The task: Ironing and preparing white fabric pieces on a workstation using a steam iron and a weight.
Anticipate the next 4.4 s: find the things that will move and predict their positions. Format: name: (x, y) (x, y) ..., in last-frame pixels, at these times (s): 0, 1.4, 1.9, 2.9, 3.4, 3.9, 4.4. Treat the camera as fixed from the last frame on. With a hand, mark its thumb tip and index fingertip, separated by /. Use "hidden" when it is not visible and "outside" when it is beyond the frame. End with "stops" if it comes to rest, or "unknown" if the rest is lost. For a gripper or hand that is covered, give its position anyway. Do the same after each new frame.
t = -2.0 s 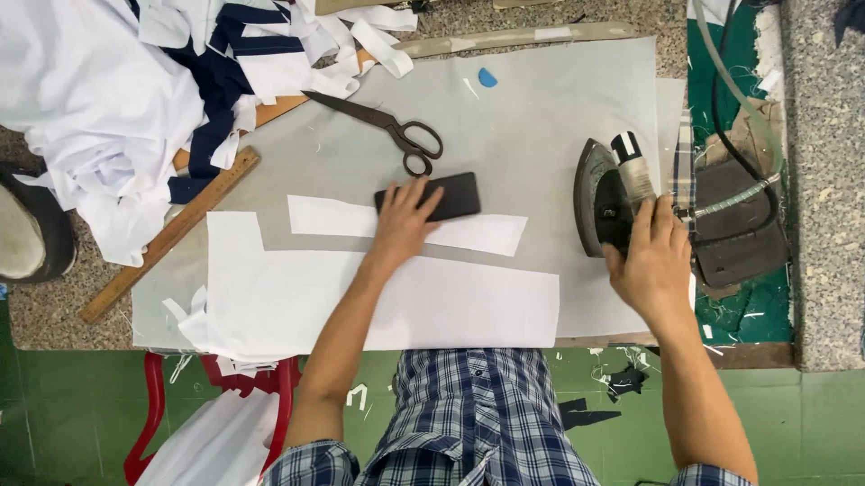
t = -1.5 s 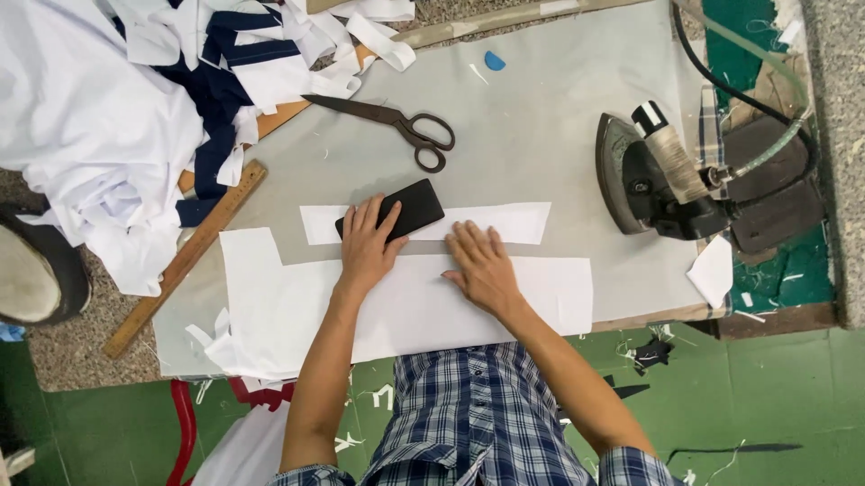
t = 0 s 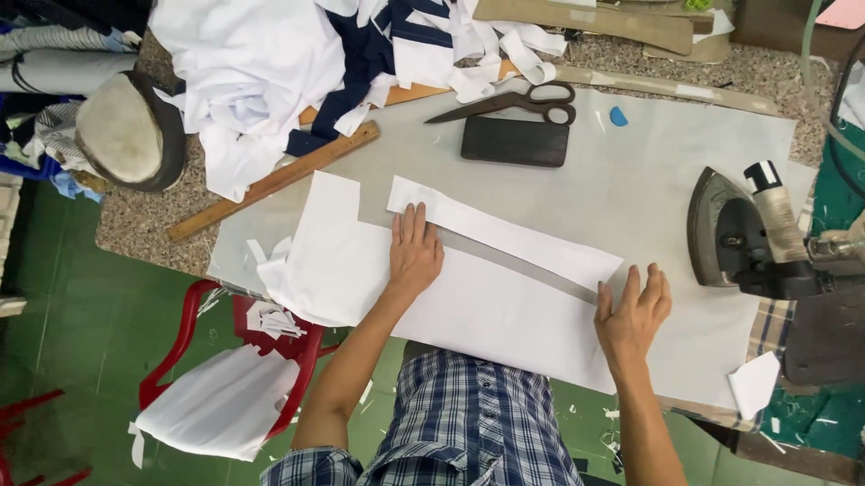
steam iron: (750, 236) (750, 236) (750, 236) (750, 236) (750, 236) (735, 228) (454, 223)
large white fabric panel: (453, 300) (465, 299) (490, 295) (478, 274) (471, 274) stops
wide white collar strip: (503, 235) (411, 90) stops
left hand: (437, 239)/(433, 224) (359, 234)/(346, 211) (364, 219)/(350, 195) (364, 260)/(334, 231) (395, 270)/(360, 240) (523, 302)/(516, 260) (330, 207)/(305, 178)
right hand: (605, 284)/(633, 269) (594, 335)/(640, 313) (669, 294)/(671, 309) (591, 339)/(617, 319) (728, 272)/(804, 244) (742, 196)/(762, 204) (454, 217)/(484, 202)

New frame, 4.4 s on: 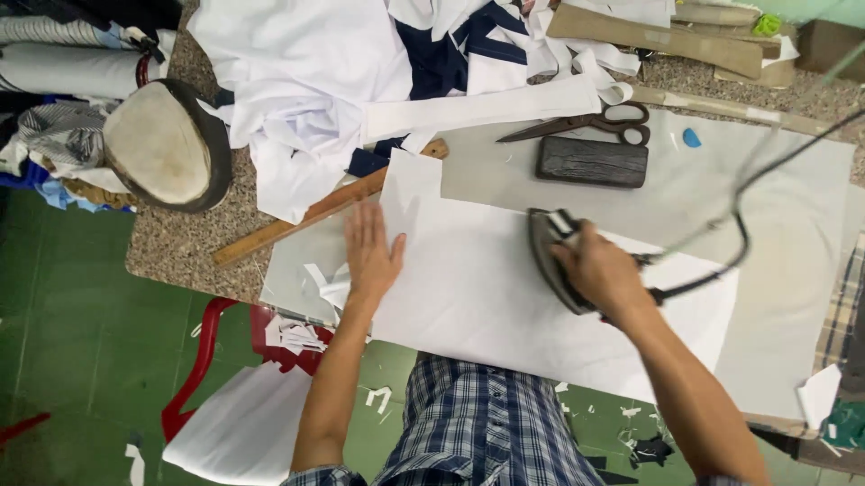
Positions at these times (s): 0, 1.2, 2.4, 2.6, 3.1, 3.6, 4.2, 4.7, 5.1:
steam iron: (574, 263) (744, 298) (815, 265) stops
narrow white interfacing strip: (615, 9) (615, 9) outside (594, 0) (541, 239) (597, 340) (576, 369) (582, 377) (625, 354)
left hand: (403, 235)/(378, 205) (444, 228)/(426, 195) (588, 8)/(580, 4) (563, 37)/(552, 49) (550, 271)/(540, 239) (598, 316)/(598, 311) (486, 293)/(518, 319) (540, 370)/(543, 366) (495, 326)/(504, 332)
right hand: (556, 251)/(581, 234) (757, 264)/(777, 285) (689, 200)/(714, 185) (797, 268)/outside (801, 289)/outside (628, 388)/(637, 385) (627, 408)/(630, 404) (626, 405)/(627, 397) (763, 376)/(749, 367)

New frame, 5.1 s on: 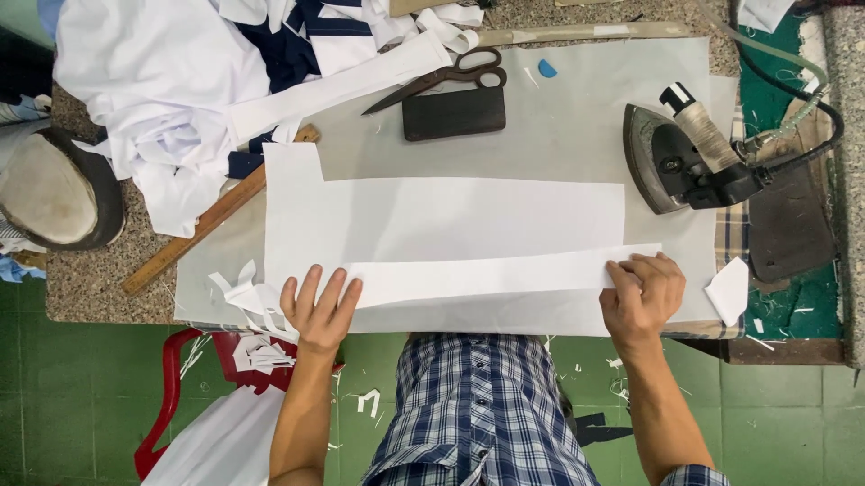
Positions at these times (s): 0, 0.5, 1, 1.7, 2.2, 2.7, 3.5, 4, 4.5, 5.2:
steam iron: (683, 159) (683, 159) (683, 159) (683, 159) (683, 159) (675, 143) (683, 145) (686, 144) (678, 146) (566, 206)
large white fabric panel: (446, 243) (446, 243) (446, 243) (446, 243) (446, 243) (446, 243) (438, 251) (428, 251) stops
narrow white interfacing strip: (480, 277) (466, 262) (461, 216) (458, 213) (461, 212) (455, 204) stops
left hand: (351, 278)/(362, 283) (348, 255)/(349, 259) (358, 214)/(356, 218) (478, 255)/(470, 224) (479, 254)/(471, 223) (482, 253)/(471, 220) (498, 251)/(486, 221) (498, 237)/(478, 206) (498, 231)/(489, 196) (491, 235)/(496, 197)
right hand: (621, 269)/(608, 264) (582, 278)/(589, 261) (554, 220)/(576, 205) (522, 187)/(548, 164) (484, 221)/(488, 190) (664, 156)/(698, 133) (610, 173)/(615, 167) (672, 191)/(716, 146) (656, 132)/(680, 109) (563, 168)/(586, 191)

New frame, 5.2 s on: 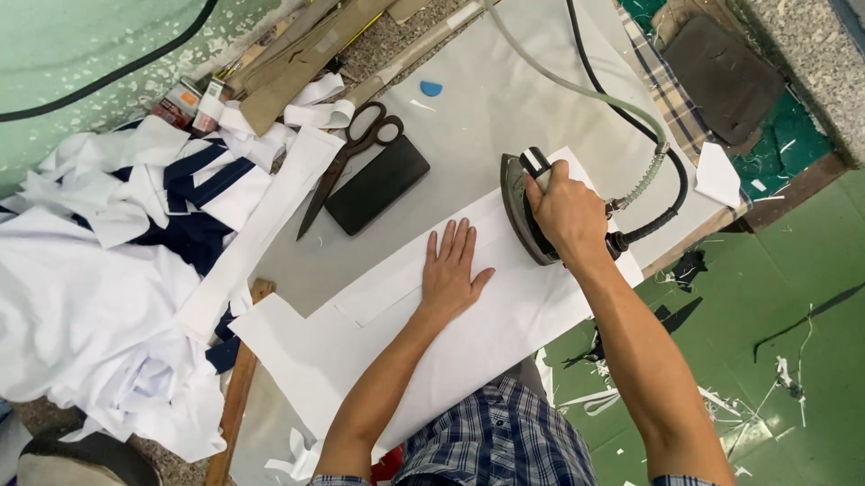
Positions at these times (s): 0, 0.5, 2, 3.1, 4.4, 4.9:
steam iron: (547, 209) (549, 209) (583, 185) (661, 127) (469, 233) (477, 227)
black rectangular weight: (377, 185) (380, 183) (517, 267) (545, 186) (552, 195) (552, 195)
left hand: (494, 268)/(474, 229) (403, 195)/(376, 159) (542, 272)/(525, 247) (574, 190)/(538, 179) (408, 299)/(380, 287) (367, 330)/(333, 346)
right hand: (523, 180)/(554, 183) (529, 177)/(560, 181) (557, 190)/(570, 168) (655, 117)/(663, 81) (454, 257)/(435, 231) (473, 243)/(449, 221)

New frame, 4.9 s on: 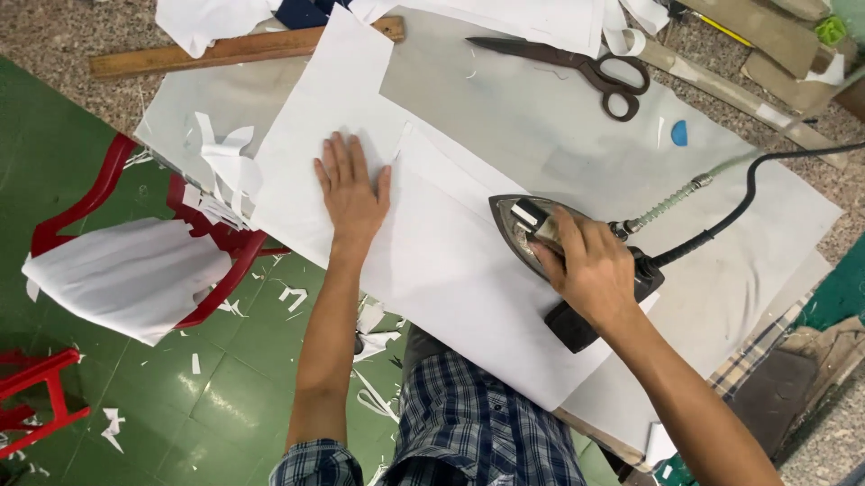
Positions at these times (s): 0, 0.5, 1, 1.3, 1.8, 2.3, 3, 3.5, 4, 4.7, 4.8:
steam iron: (561, 243) (554, 244) (555, 234) (547, 231) (484, 190) (481, 188) (555, 247) (549, 243) (456, 174) (423, 160) (423, 158)
left hand: (386, 167)/(355, 137) (441, 210)/(432, 166) (436, 207)/(433, 164) (434, 204)/(432, 163) (426, 193)/(415, 153) (405, 191)/(384, 149) (422, 200)/(411, 156) (421, 200)/(410, 156) (411, 196)/(393, 148) (635, 363)/(625, 290) (635, 343)/(637, 289)
right hand: (539, 245)/(559, 212) (553, 268)/(559, 219) (528, 240)/(562, 227) (524, 236)/(553, 217) (459, 193)/(489, 176) (454, 186)/(484, 174) (527, 250)/(556, 230) (525, 242)/(552, 227) (429, 173)/(460, 156) (391, 146)/(407, 119) (384, 146)/(410, 122)

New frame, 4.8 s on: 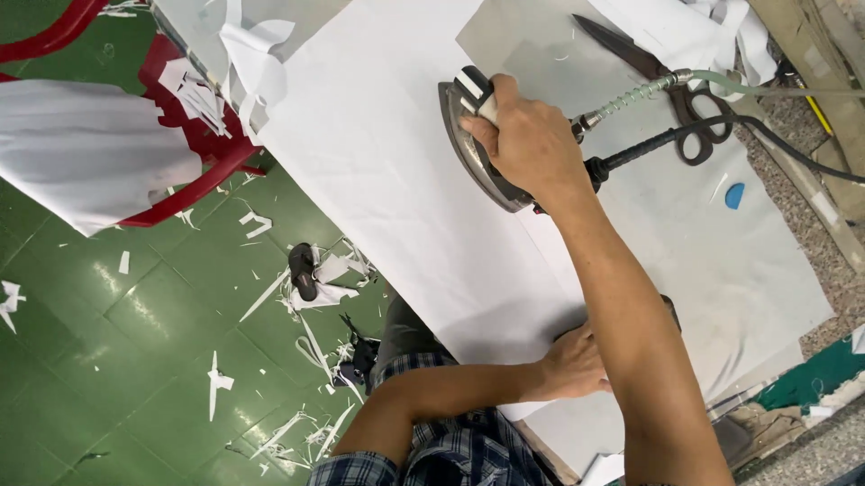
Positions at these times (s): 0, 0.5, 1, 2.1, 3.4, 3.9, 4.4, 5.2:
steam iron: (500, 144) (494, 140) (480, 123) (484, 122) (480, 127) (476, 121) (475, 118) (473, 129)
black rectangular weight: (611, 331) (567, 273) (561, 259) (567, 265) (367, 55) (354, 64) (354, 64) (390, 49)
left hand: (622, 390)/(645, 341) (570, 303)/(578, 287) (596, 291)/(578, 289) (599, 294)/(596, 278) (377, 85)/(368, 21) (365, 8)/outside (384, 45)/outside (406, 72)/(416, 18)
right hand: (464, 116)/(500, 99) (460, 120)/(499, 113) (445, 102)/(483, 93) (443, 108)/(484, 94) (476, 80)/(513, 109) (476, 81)/(516, 95) (475, 83)/(515, 93) (475, 84)/(511, 99)

